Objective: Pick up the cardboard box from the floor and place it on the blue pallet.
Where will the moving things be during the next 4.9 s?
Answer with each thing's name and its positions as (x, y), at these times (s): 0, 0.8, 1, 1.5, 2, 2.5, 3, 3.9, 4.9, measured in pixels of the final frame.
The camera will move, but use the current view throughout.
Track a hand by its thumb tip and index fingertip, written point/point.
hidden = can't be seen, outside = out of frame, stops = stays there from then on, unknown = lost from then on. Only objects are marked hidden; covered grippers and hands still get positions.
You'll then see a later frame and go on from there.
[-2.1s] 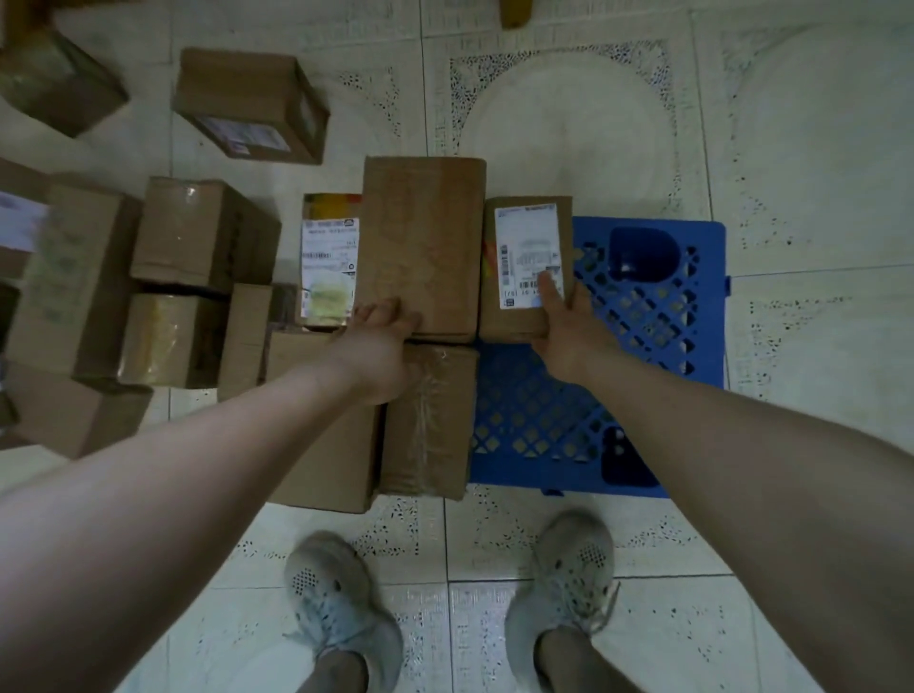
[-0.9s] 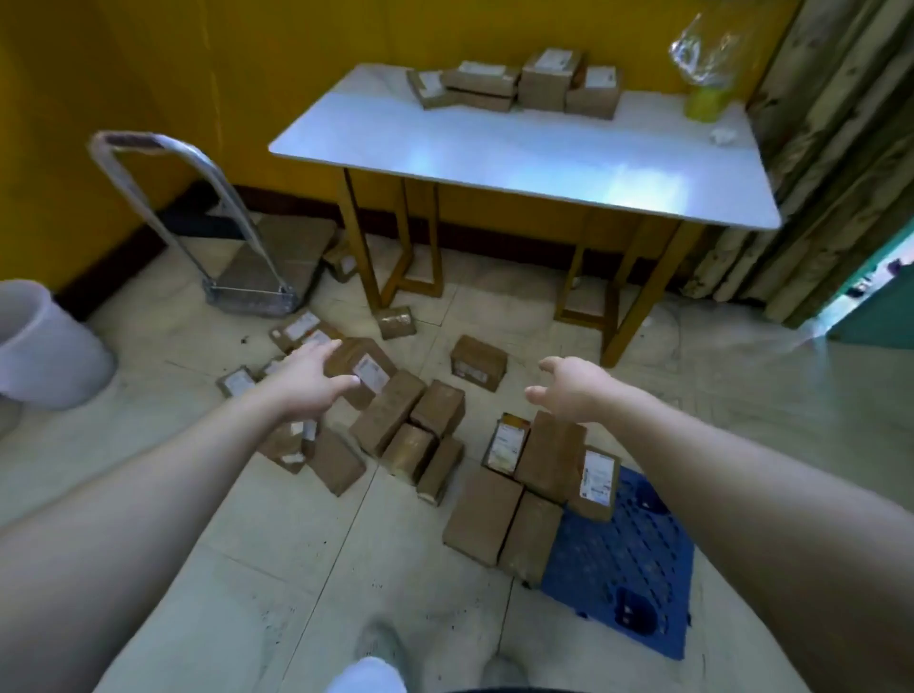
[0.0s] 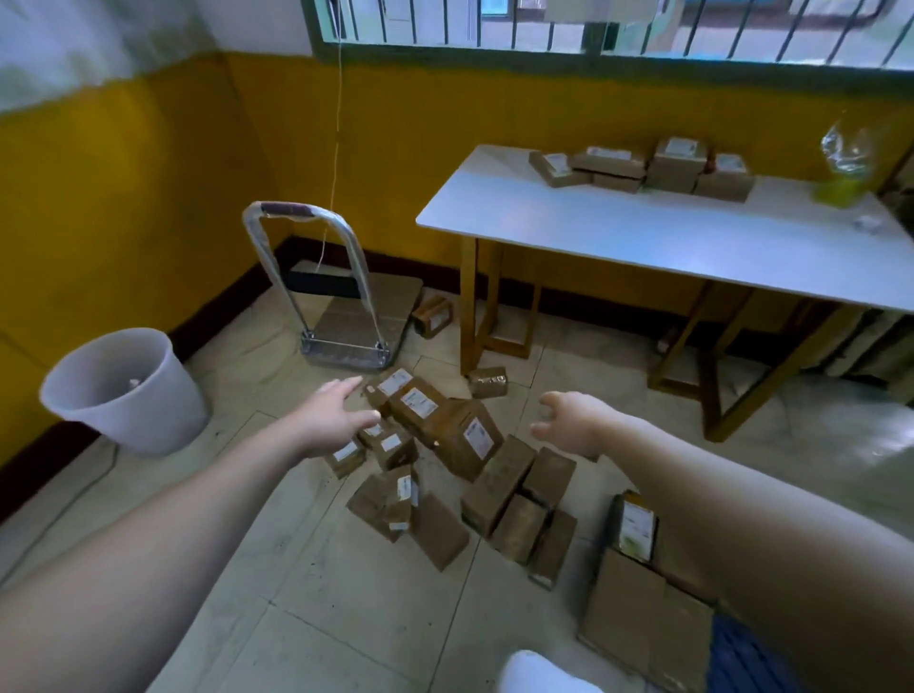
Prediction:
large cardboard box with yellow-green tape: (498, 483) (498, 483) (498, 483) (499, 475) (496, 465) (485, 364) (460, 286) (644, 330) outside
left hand: (381, 411)/(360, 373) (441, 372)/(438, 356) (458, 404)/(457, 391) (481, 471)/(475, 463) (478, 464)/(477, 451) (468, 360)/(455, 366) (437, 282)/(436, 280) (566, 346)/(563, 315) outside
right hand: (528, 426)/(539, 393) (516, 400)/(535, 395) (508, 430)/(526, 429) (497, 485)/(499, 486) (492, 475)/(504, 468) (493, 379)/(518, 365) (439, 283)/(498, 281) (706, 398)/(685, 405) outside

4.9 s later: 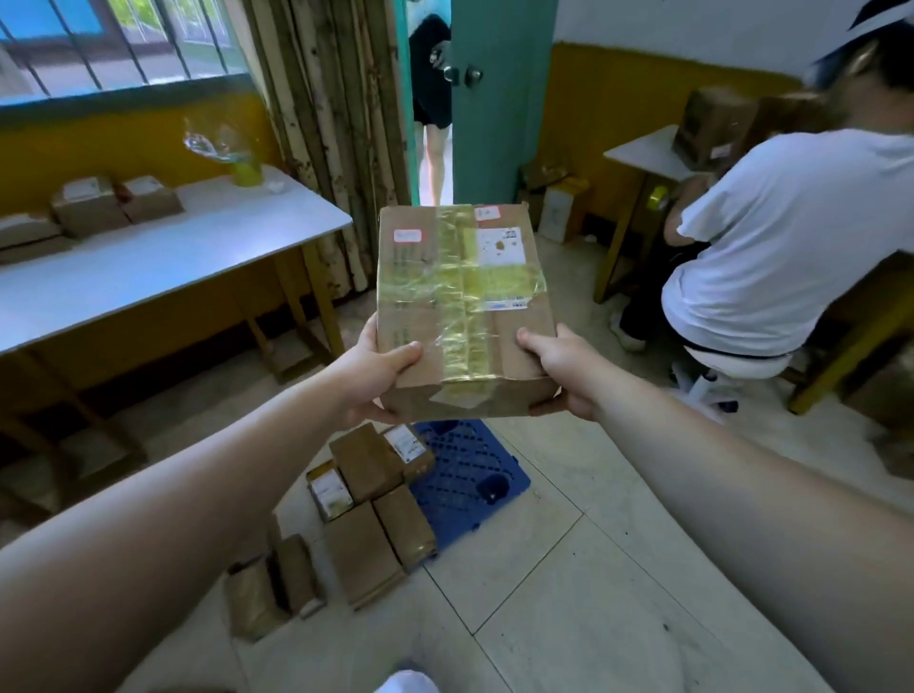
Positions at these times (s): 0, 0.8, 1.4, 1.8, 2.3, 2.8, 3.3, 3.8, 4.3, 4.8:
large cardboard box with yellow-green tape: (463, 307) (463, 294) (469, 393) (475, 451) (473, 467) (469, 472) (459, 482) (449, 472) stops
left hand: (420, 344)/(390, 309) (442, 318)/(424, 305) (463, 418)/(446, 404) (461, 481)/(444, 469) (460, 494)/(437, 490) (459, 482)/(443, 485) (453, 489)/(434, 487) (413, 469)/(383, 465) (299, 421)/(248, 415) outside
right hand: (514, 330)/(526, 329) (497, 294)/(500, 292) (500, 398)/(505, 393) (495, 452)/(502, 447) (497, 463)/(503, 450) (501, 466)/(504, 449) (495, 483)/(500, 472) (463, 435)/(465, 421) (372, 368)/(366, 350) (177, 433)/(182, 399)

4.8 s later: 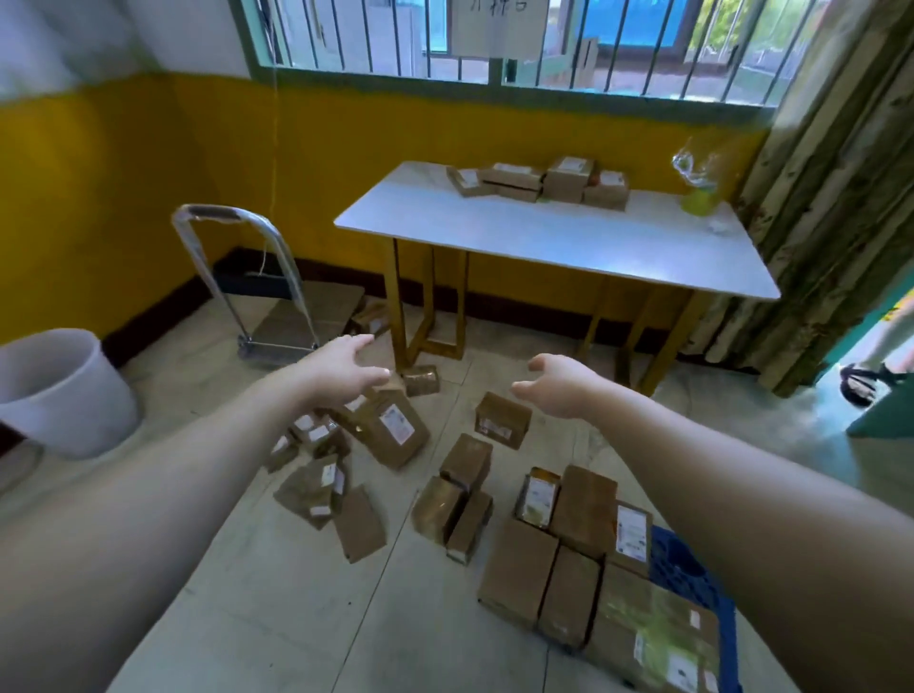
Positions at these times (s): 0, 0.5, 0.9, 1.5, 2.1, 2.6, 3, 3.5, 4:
cardboard box with red-stamped white label: (390, 426) (390, 426) (390, 426) (390, 426) (390, 426) (389, 421) (377, 377) (338, 282) (368, 260)
left hand: (390, 369)/(370, 330) (273, 335)/(259, 305) (272, 296)/(260, 276) (309, 286)/(317, 274) (363, 382)/(364, 377) (377, 415)/(373, 396) (357, 371)/(351, 364) (303, 279)/(302, 261) (327, 242)/(333, 220)
right hand: (509, 384)/(528, 360) (383, 338)/(403, 320) (374, 309)/(392, 300) (372, 318)/(398, 317) (394, 396)/(405, 399) (395, 435)/(403, 448) (389, 387)/(407, 389) (356, 295)/(398, 288) (389, 277)/(449, 269)

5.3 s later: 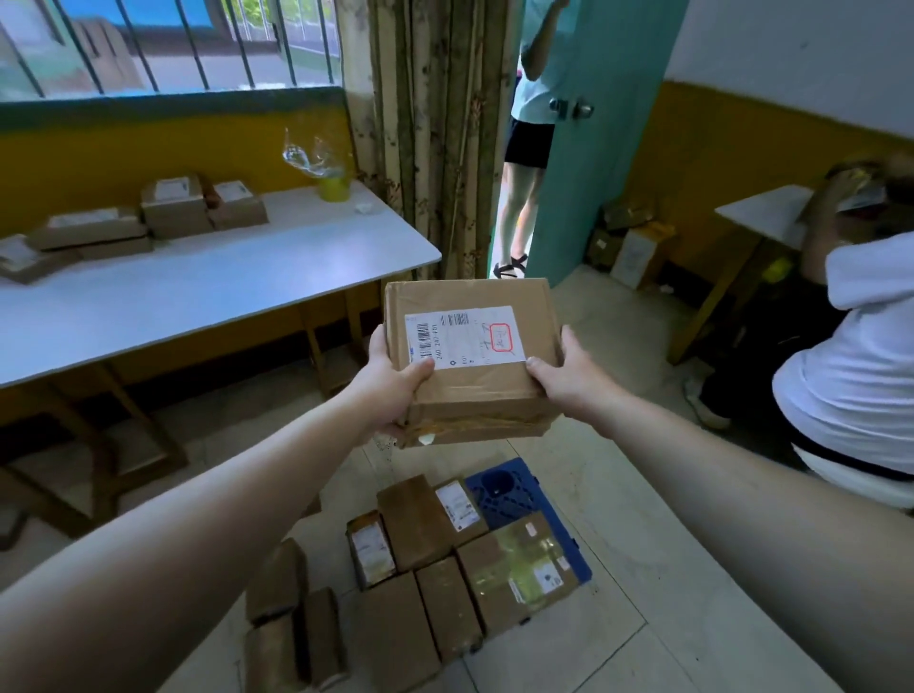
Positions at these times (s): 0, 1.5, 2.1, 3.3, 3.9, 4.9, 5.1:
cardboard box with red-stamped white label: (473, 357) (516, 454) (512, 478) (511, 488) stops
left hand: (431, 357)/(390, 315) (502, 475)/(486, 463) (503, 497)/(483, 488) (363, 566)/(302, 558) outside outside outside
right hand: (521, 353)/(556, 319) (536, 460)/(542, 434) (531, 488)/(535, 461) (454, 456)/(447, 427) (148, 648)/(152, 570) outside outside

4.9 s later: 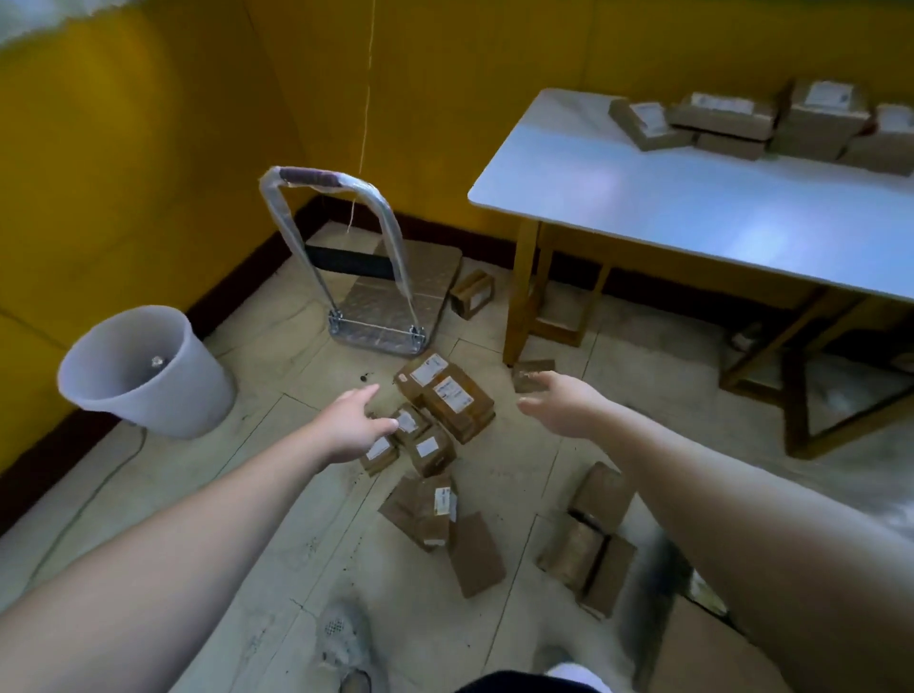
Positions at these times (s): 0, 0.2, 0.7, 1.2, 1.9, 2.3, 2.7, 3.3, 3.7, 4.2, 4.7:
small crumpled box with clear tape: (436, 510) (436, 510) (436, 510) (435, 504) (434, 426) (597, 425) outside outside outside outside (871, 644)
left hand: (397, 419)/(374, 380) (383, 415)/(374, 383) (411, 479)/(402, 461) (432, 509)/(428, 506) (404, 418)/(425, 398) (541, 389)/(520, 362) outside outside outside outside (863, 656)/(853, 610)
right hand: (517, 398)/(535, 371) (478, 409)/(503, 393) (447, 478)/(468, 471) (439, 507)/(438, 499) (459, 409)/(491, 400) (673, 455)/(675, 460) outside outside outside outside (892, 686)/(906, 646)

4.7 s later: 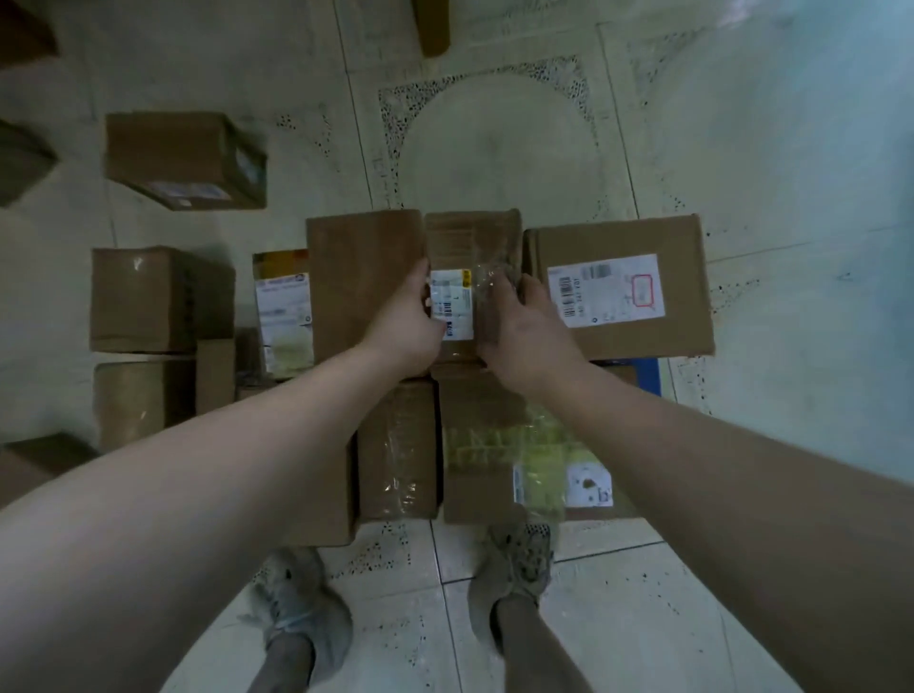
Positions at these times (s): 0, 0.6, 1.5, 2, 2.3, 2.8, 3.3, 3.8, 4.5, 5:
left hand: (439, 322)/(425, 256) (452, 333)/(435, 273) unknown
right hand: (482, 337)/(497, 263) (504, 334)/(507, 283) unknown

